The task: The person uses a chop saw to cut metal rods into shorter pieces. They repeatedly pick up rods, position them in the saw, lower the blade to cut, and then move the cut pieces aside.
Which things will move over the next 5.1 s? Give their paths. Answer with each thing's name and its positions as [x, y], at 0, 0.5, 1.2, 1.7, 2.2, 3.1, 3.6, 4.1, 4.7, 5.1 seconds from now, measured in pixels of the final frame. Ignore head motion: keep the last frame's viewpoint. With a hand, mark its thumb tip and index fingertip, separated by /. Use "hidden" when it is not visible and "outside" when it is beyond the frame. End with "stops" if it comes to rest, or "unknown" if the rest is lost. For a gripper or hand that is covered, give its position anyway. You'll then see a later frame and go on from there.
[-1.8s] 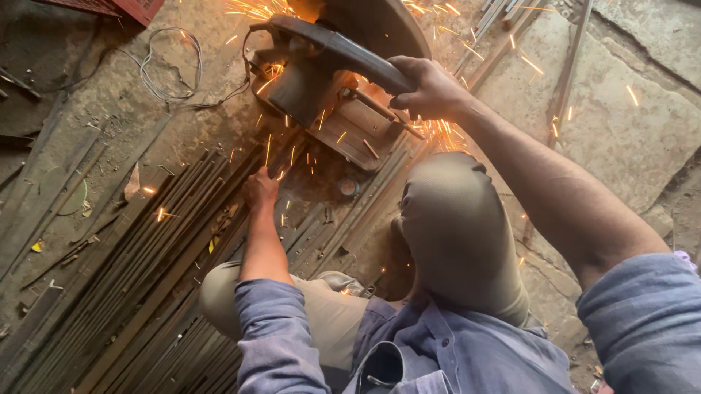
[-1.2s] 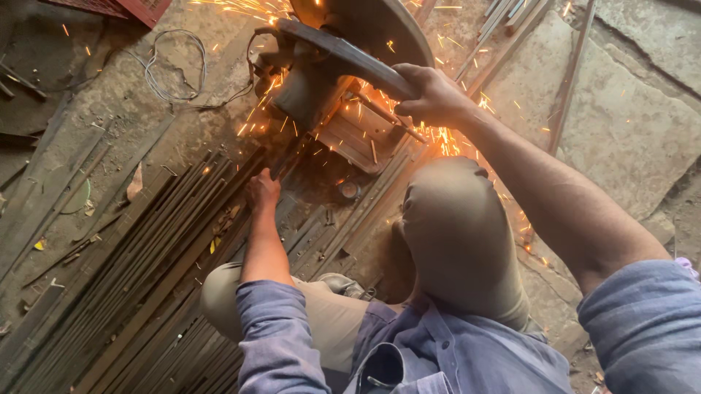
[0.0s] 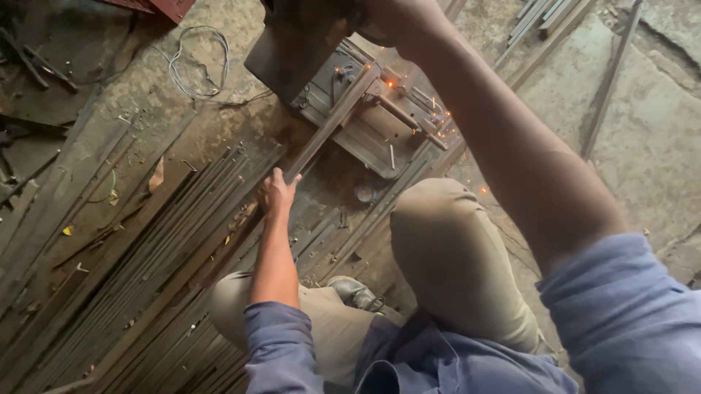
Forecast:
chop saw cutting head: [307, 27] [290, 24] stops
square metal rod: [283, 184] [262, 181] [533, 135] [560, 190] [556, 115] [573, 97] [573, 97] [573, 97] [568, 122] [582, 139]
left hand: [300, 178]/[281, 178] [270, 179]/[255, 173] [393, 106]/[396, 91] [311, 206]/[295, 189] outside outside outside outside [266, 313]/[266, 282] [171, 256]/[171, 251]
right hand: [359, 6]/[363, 13] [364, 110]/[379, 64] [494, 198]/[506, 193] [518, 217]/[533, 221] [521, 155]/[543, 143] [458, 189]/[458, 178] [476, 234]/[482, 226] [471, 230]/[477, 225] [503, 223]/[506, 214] [534, 233]/[544, 225]

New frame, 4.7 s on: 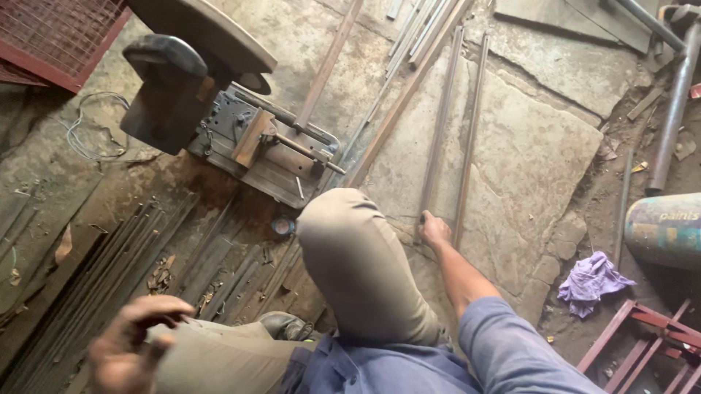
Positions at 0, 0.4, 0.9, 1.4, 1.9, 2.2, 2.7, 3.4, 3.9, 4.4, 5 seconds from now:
square metal rod: [440, 129] [456, 141] [447, 102] [447, 102] [447, 102] [447, 102] [447, 102] [455, 115] [472, 123] [498, 132] [498, 132]
square metal rod: [470, 140] [470, 140] [470, 140] [470, 140] [470, 140] [470, 140] [470, 140] [466, 134] [478, 130] [506, 132] [506, 132]
left hand: [169, 337]/[171, 310] [68, 310]/[69, 307] [107, 321]/[107, 326] outside outside [198, 362]/[198, 368] [214, 184]/[214, 186] [347, 161]/[341, 153] [342, 161]/[336, 155] [345, 174]/[337, 167] [332, 190]/[328, 177]
right hand: [420, 225]/[421, 216] [446, 228]/[452, 219] [409, 212]/[412, 208] [362, 226]/[357, 219] [389, 193]/[392, 176] [403, 188]/[413, 169] [421, 190]/[435, 169] [445, 195]/[470, 187] [475, 192]/[486, 190] [488, 181]/[499, 179] [439, 233]/[448, 228]

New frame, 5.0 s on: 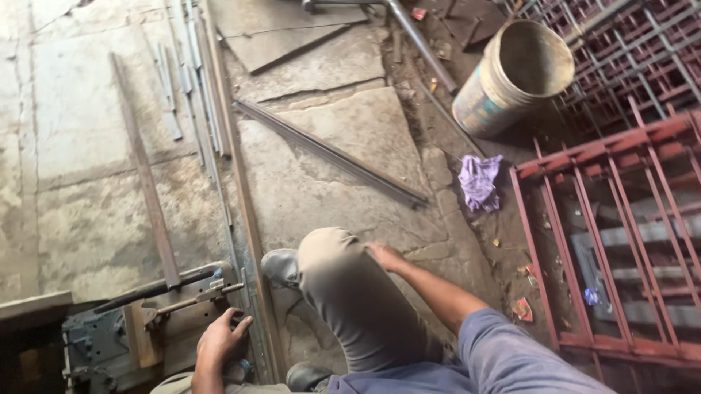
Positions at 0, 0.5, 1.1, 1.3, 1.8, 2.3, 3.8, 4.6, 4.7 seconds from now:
left hand: [251, 319]/[240, 312] [247, 310]/[237, 305] [255, 306]/[245, 299] [256, 302]/[246, 295] [254, 309]/[236, 301] [240, 316]/[229, 303] [266, 278]/[246, 296] [252, 272]/[264, 285] [246, 272]/[264, 277]
right hand: [359, 255]/[361, 244] [418, 260]/[435, 236] [416, 278]/[430, 239] [419, 268]/[429, 241] [237, 122]/[231, 98] [249, 264]/[254, 260] [250, 272]/[247, 267] [250, 274]/[253, 277] [251, 275]/[255, 277]

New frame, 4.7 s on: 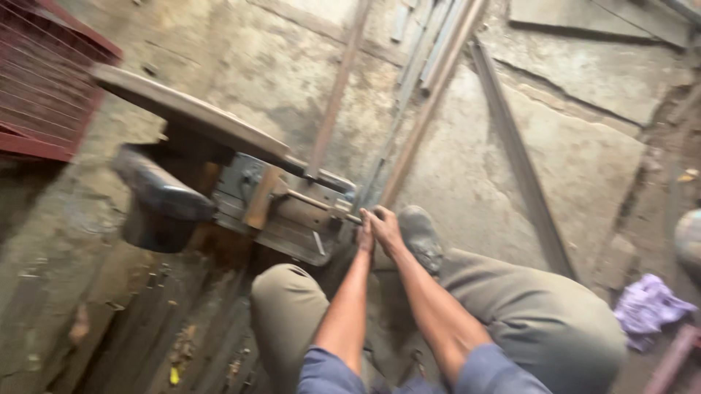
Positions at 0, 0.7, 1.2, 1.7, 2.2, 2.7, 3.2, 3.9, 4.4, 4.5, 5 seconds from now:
left hand: [365, 207]/[367, 220] [369, 246]/[350, 242] [354, 275]/[350, 270] [353, 275]/[349, 273] [355, 270]/[349, 270] [389, 261]/[378, 244] [368, 255]/[360, 237] [379, 283]/[372, 262] [379, 275]/[369, 254] stops
right hand: [367, 214]/[367, 217] [382, 233]/[382, 236] [354, 255]/[367, 248] [355, 255]/[350, 264] [350, 260]/[348, 260] [413, 140]/[423, 138] [444, 142]/[464, 97] [452, 135]/[458, 106] [376, 212]/[374, 186] [369, 232]/[367, 207] [379, 206]/[374, 216]

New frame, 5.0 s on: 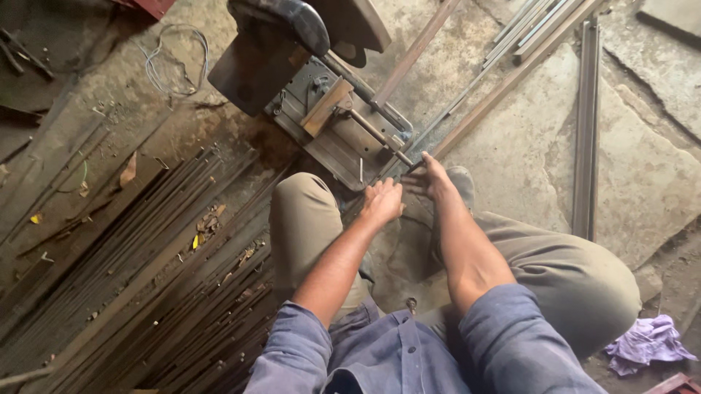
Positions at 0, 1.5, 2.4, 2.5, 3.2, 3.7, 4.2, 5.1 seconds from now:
left hand: [404, 208]/[396, 193] [434, 174]/[428, 176] [431, 207]/[435, 194] [443, 190]/[444, 178] [454, 207]/[455, 194] [444, 191]/[439, 170] [452, 185]/[441, 170] [478, 178]/[472, 164]
right hand: [425, 153]/[416, 164] [413, 183]/[413, 176] [486, 104]/[514, 87] [500, 89]/[526, 72] [483, 369]/[518, 377] outside outside outside

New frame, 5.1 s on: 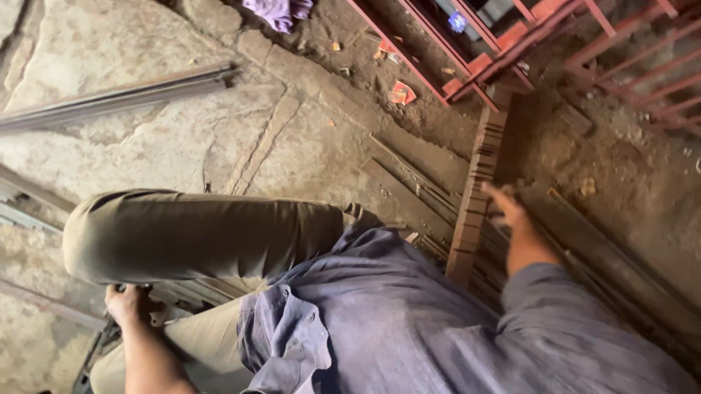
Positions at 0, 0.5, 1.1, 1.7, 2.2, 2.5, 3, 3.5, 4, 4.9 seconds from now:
notched rusty metal bar with bent end: [479, 184] [483, 177] [531, 195] [427, 131] [84, 137] [3, 296] [166, 363] outside [182, 383] hidden
saw vise screw with handle: [149, 351] [149, 351] [149, 351] [149, 351] [149, 351] [149, 351] [149, 351] [149, 351] [174, 289] hidden
left hand: [132, 268]/[126, 272] [109, 286]/[106, 301] [91, 288]/[92, 306] [97, 286]/[85, 302] [92, 289]/[24, 299] [17, 390]/outside [191, 389]/outside outside [211, 387]/outside [128, 283]/[114, 295]
right hand: [472, 208]/[481, 198] [466, 201]/[481, 184] [500, 203]/[516, 174] [437, 152]/[424, 112] [118, 123]/[61, 125] [37, 247]/[28, 252] [174, 379]/outside [113, 360]/[83, 363] [176, 282]/[171, 268] [97, 293]/[95, 258]

